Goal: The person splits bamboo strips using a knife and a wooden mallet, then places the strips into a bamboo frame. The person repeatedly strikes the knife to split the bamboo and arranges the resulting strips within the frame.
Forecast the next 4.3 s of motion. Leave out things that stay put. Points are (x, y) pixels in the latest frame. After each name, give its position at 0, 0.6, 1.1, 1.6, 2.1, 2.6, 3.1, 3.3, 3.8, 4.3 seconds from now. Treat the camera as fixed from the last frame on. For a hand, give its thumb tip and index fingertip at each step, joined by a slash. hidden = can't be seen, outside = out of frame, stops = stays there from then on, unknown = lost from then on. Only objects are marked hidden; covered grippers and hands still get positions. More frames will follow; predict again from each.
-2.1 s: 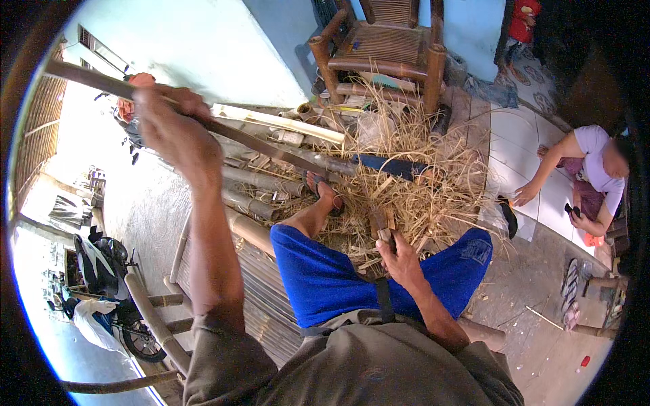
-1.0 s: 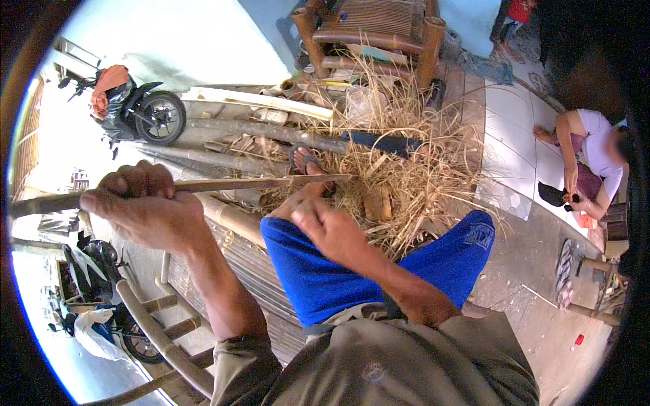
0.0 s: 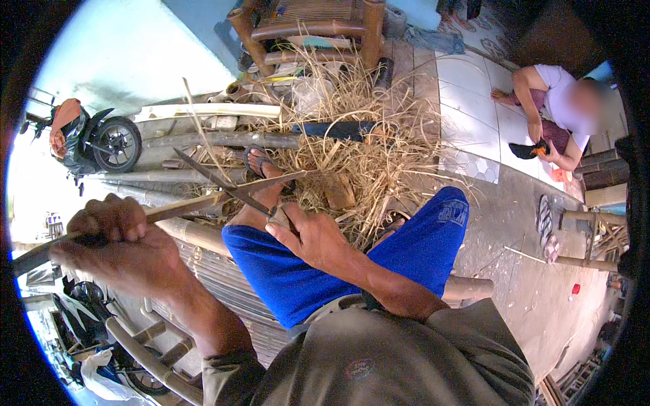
long thin bamboo strip: (173, 210) (211, 188) (218, 179) (220, 161) (191, 173) (191, 178) (171, 181) (182, 186) (179, 192) (157, 197)
wooden-handled knife: (244, 197) (286, 204) (291, 184) (300, 188) (312, 184) (336, 189) (291, 194) (267, 206) (333, 195) (344, 187)
left hand: (59, 262)/(102, 237) (94, 193)/(150, 193) (104, 181)/(160, 183) (156, 138)/(158, 159) (88, 162)/(113, 168) (87, 166)/(107, 172) (89, 184)/(120, 184) (92, 194)/(126, 196) (87, 199)/(117, 202) (71, 215)/(99, 203)
right hand: (274, 233)/(289, 220) (298, 217)/(311, 216) (294, 202)/(306, 194) (300, 200)/(311, 199) (311, 194)/(319, 195) (339, 202)/(348, 203) (294, 208)/(303, 206) (270, 216)/(281, 204) (332, 200)/(343, 203) (349, 198)/(359, 204)

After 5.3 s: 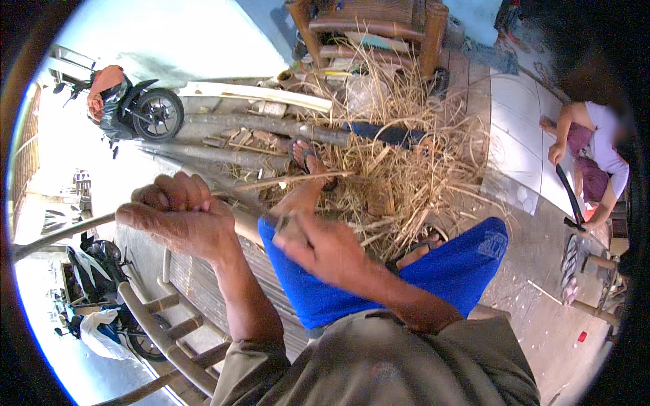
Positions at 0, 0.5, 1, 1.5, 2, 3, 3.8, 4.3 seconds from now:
long thin bamboo strip: (223, 192) (214, 184) (208, 175) (233, 171) (241, 170) (144, 211) (185, 224) (185, 231)
wooden-handled knife: (259, 211) (308, 199) (337, 181) (357, 197) (348, 195) (393, 188) (249, 210) (250, 211)
left hand: (113, 215)/(160, 207) (103, 215)/(151, 210) (95, 189)/(132, 189) (79, 158)/(110, 157) (80, 152)/(107, 160) (50, 230)/(68, 221) (123, 233)/(143, 198) (152, 213)/(118, 217)
right hand: (285, 239)/(300, 227) (313, 214)/(321, 212) (337, 187)/(348, 195) (355, 204)/(364, 208) (363, 211)/(370, 209) (395, 205)/(404, 211) (284, 257)/(293, 236) (290, 264)/(300, 238)

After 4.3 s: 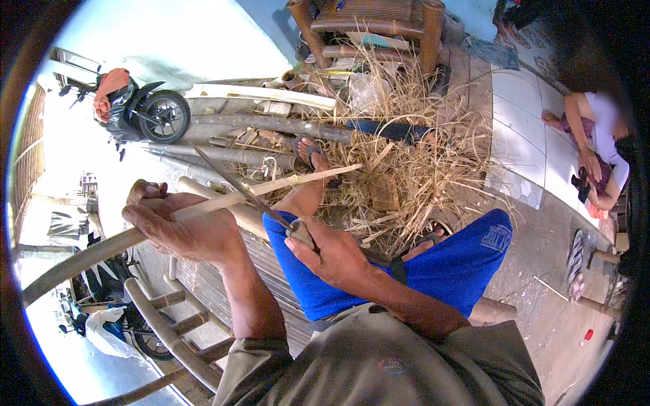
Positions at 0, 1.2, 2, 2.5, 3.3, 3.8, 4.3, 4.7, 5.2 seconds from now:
long thin bamboo strip: (191, 212) (210, 207) (211, 211) (204, 181) (212, 202) (211, 195) (239, 183) (228, 190) (190, 192)
wooden-handled knife: (254, 200) (280, 220) (331, 187) (331, 179) (305, 197) (371, 189) (282, 194) (320, 184) (330, 186)
left hand: (160, 196)/(127, 197) (133, 220)/(156, 197) (119, 233)/(134, 211) (108, 208)/(145, 190) (112, 240)/(156, 229) (129, 221)/(168, 211) (160, 205)/(201, 202) (155, 210)/(190, 208) (165, 209)/(193, 186)
right hand: (292, 250)/(303, 226) (304, 229)/(314, 218) (333, 202)/(345, 205) (333, 201)/(343, 198) (307, 212)/(320, 211) (368, 195)/(380, 202) (308, 212)/(320, 211) (335, 201)/(346, 200) (333, 198)/(341, 198)

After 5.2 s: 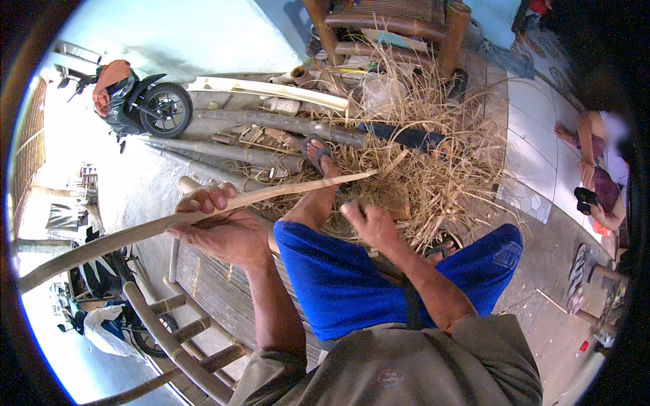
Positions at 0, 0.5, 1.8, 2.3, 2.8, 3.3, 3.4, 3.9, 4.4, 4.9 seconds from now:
long thin bamboo strip: (193, 215) (257, 199) (192, 247) (252, 212) (241, 215) (276, 191) (262, 199) (312, 173) (305, 179) (295, 186)
wooden-handled knife: (343, 197) (302, 201) (284, 211) (320, 207) (349, 199) (383, 199) (375, 200) (381, 202) (352, 209) (375, 197)
left hand: (164, 235)/(196, 208) (166, 231)/(209, 214) (183, 235)/(222, 233) (178, 238)/(218, 235) (168, 231)/(204, 235) (203, 192)/(244, 197) (175, 200)/(220, 209) (230, 149)/(268, 168) (215, 152)/(250, 174) (208, 164)/(240, 177)
right hand: (347, 211)/(355, 209) (333, 232)/(345, 224) (314, 243)/(326, 232) (328, 225)/(341, 222) (354, 215)/(369, 214) (381, 205)/(393, 205) (381, 216)/(393, 215) (382, 218)/(392, 221) (364, 215)/(375, 213) (374, 209)/(384, 210)

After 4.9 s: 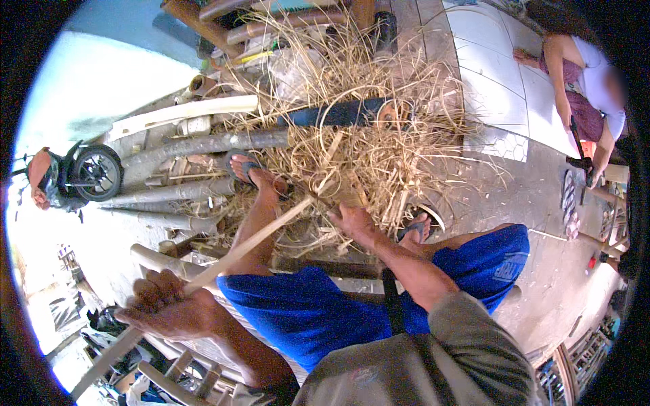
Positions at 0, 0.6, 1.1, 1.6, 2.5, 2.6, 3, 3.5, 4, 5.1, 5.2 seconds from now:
long thin bamboo strip: (203, 278) (207, 269) (194, 274) (189, 285) (227, 347) (231, 347) (247, 324) (249, 271) (254, 294) (247, 334) (244, 330)
wooden-handled knife: (320, 200) (318, 221) (335, 197) (355, 199) (232, 202) (229, 207) (230, 209) (284, 208) (284, 194) (341, 100) (313, 160)
left hand: (116, 311)/(146, 307) (113, 301)/(142, 304) (113, 299)/(139, 301) (123, 305)/(153, 300) (195, 397)/(206, 386) (207, 390)/(220, 381) (244, 343)/(234, 337) (251, 285)/(243, 270) (250, 305)/(250, 300) (246, 345)/(252, 342) (246, 343)/(252, 340)
right hand: (322, 216)/(336, 210) (322, 221)/(332, 215) (337, 216)/(348, 211) (361, 216)/(373, 210) (267, 230)/(264, 249) (263, 230)/(263, 248) (266, 230)/(270, 247) (323, 242)/(339, 226) (306, 232)/(332, 208) (338, 147)/(366, 145) (328, 178)/(355, 163)

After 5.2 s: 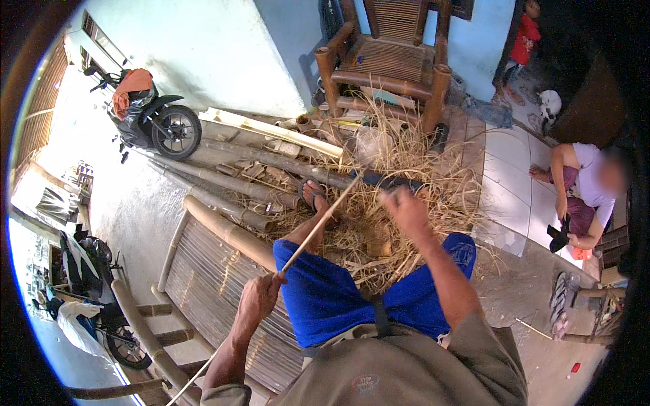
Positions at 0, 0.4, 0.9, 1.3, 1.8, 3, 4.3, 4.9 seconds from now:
long thin bamboo strip: (284, 269) (276, 281) (231, 259) (258, 244) (254, 258) (182, 275) (211, 245) (228, 235)
wooden-handled knife: (380, 185) (402, 166) (355, 225) (369, 224) (375, 228) (243, 245) (230, 248) (247, 151)
left hand: (282, 276)/(280, 285) (272, 289)/(267, 299) (295, 257)/(284, 253) (239, 257)/(238, 258) (230, 252)/(241, 262) (198, 289)/(210, 289) (227, 308)/(233, 298) (250, 329)/(259, 320)
right hand: (386, 196)/(400, 198) (405, 190)/(415, 194) (369, 250)/(377, 246) (380, 250)/(389, 259) (385, 252)/(389, 264) (265, 256)/(272, 248) (251, 226)/(251, 219) (265, 170)/(272, 162)

